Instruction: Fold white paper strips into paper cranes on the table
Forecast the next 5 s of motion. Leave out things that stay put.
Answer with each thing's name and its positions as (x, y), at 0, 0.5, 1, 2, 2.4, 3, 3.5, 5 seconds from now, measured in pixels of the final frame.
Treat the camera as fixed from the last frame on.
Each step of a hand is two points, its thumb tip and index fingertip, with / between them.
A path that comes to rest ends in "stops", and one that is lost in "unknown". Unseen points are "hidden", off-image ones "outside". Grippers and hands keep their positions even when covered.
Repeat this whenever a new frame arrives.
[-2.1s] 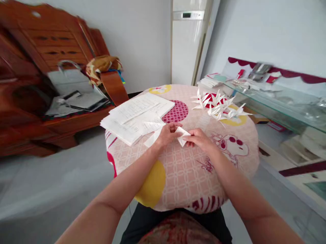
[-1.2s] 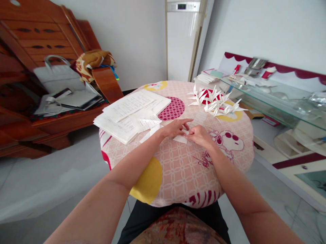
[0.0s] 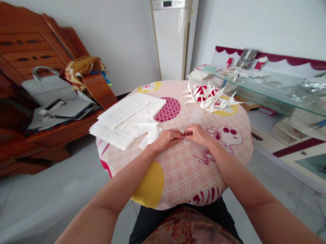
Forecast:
left hand: (182, 140)/(184, 142) (178, 137)/(181, 139) (179, 135)/(180, 137) (178, 135)/(179, 137) (178, 135)/(179, 137) (178, 135)/(179, 137) (178, 135)/(179, 137) (170, 138)/(177, 134)

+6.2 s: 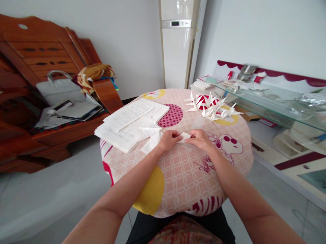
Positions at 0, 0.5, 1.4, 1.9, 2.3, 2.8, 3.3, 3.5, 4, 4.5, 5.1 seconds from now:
folded white paper: (184, 137) (183, 141) (181, 142) (181, 143) (181, 144) (181, 145) (181, 147) (181, 142) (181, 141) (183, 143) (182, 145)
left hand: (181, 138)/(179, 140) (183, 139)/(180, 141) (177, 138)/(179, 139) (178, 138)/(179, 139) (176, 140)/(178, 143) (179, 139)/(179, 139) (180, 142)/(179, 141) (181, 140)/(179, 134) (182, 139)/(179, 133) (182, 137)/(181, 139) (180, 140)/(180, 141)
right hand: (185, 141)/(191, 141) (184, 139)/(187, 140) (185, 138)/(184, 140) (185, 139)/(183, 139) (186, 141)/(183, 143) (185, 141)/(184, 145) (183, 143)/(185, 144) (183, 139)/(185, 140) (182, 136)/(187, 142) stops

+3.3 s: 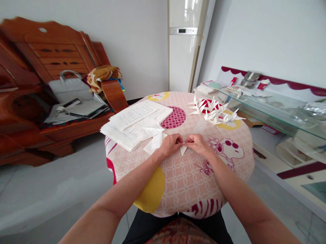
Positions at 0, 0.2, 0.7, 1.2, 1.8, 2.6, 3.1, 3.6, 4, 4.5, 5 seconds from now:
folded white paper: (183, 148) (183, 144) (183, 143) (184, 145) (184, 147) (184, 143) (183, 136) (183, 136) (184, 137) stops
left hand: (181, 144)/(181, 143) (183, 142)/(182, 136) (184, 140)/(181, 134) (184, 139)/(183, 141) (182, 141)/(182, 143) (183, 139)/(182, 138) (182, 136)/(180, 135) (183, 138)/(181, 134) (181, 137)/(182, 132) (180, 137)/(182, 132) (184, 142)/(185, 133)
right hand: (185, 145)/(186, 146) (185, 140)/(187, 142) (184, 138)/(189, 144) (186, 140)/(190, 145) (184, 141)/(189, 146) (184, 137)/(188, 144) (185, 140)/(183, 129) (185, 139)/(181, 134) (186, 135)/(182, 133) (190, 139)/(183, 136) (190, 140)/(184, 137)

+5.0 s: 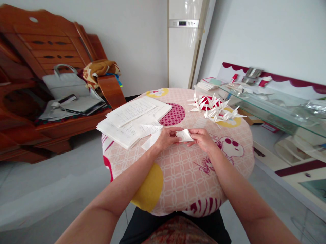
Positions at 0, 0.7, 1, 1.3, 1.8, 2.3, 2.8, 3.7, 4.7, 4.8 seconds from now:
left hand: (183, 140)/(184, 131) (179, 140)/(182, 131) (179, 139)/(181, 130) (179, 142)/(181, 134) (177, 141)/(182, 142) (180, 144)/(184, 146) (177, 140)/(178, 140) stops
right hand: (189, 137)/(183, 135) (186, 140)/(182, 137) (185, 139)/(187, 142) (187, 141)/(191, 145) (190, 142)/(190, 143) (187, 141)/(190, 144) (183, 141)/(184, 144) (181, 141)/(182, 141) (180, 146)/(181, 146) (180, 145)/(181, 147)

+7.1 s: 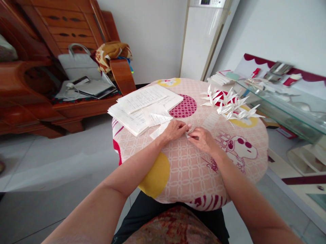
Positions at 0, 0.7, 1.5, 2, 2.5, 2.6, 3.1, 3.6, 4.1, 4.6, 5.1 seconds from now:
left hand: (190, 125)/(184, 134) (184, 127)/(186, 128) (183, 128)/(186, 124) (187, 134)/(188, 134) (185, 133)/(186, 135) (186, 131)/(185, 135) (184, 130)/(183, 131) (185, 132)/(191, 133) (187, 132)/(190, 134) (183, 134)/(192, 137) (182, 129)/(186, 128)
right hand: (189, 137)/(189, 141) (195, 132)/(193, 129) (193, 130)/(189, 130) (192, 136)/(190, 136) (194, 137)/(193, 139) (195, 137)/(194, 139) (195, 138)/(191, 140) (195, 137)/(192, 139) (198, 138)/(193, 136) (203, 133)/(199, 130) (184, 148)/(186, 134)

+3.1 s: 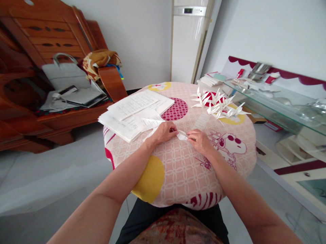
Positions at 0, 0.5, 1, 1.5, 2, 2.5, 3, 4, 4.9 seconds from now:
left hand: (176, 132)/(176, 133) (178, 134)/(184, 135) (180, 134)/(183, 136) (176, 136)/(185, 138) (175, 132)/(179, 130) (174, 129)/(175, 130) (176, 129)/(174, 132) (168, 127)/(172, 127) (182, 152)/(181, 136)
right hand: (188, 139)/(185, 142) (188, 139)/(185, 141) (191, 139)/(186, 138) (195, 134)/(191, 131) (178, 150)/(180, 136) (178, 149)/(179, 137) (177, 149)/(178, 136) (176, 149)/(177, 136) (179, 149)/(181, 136)

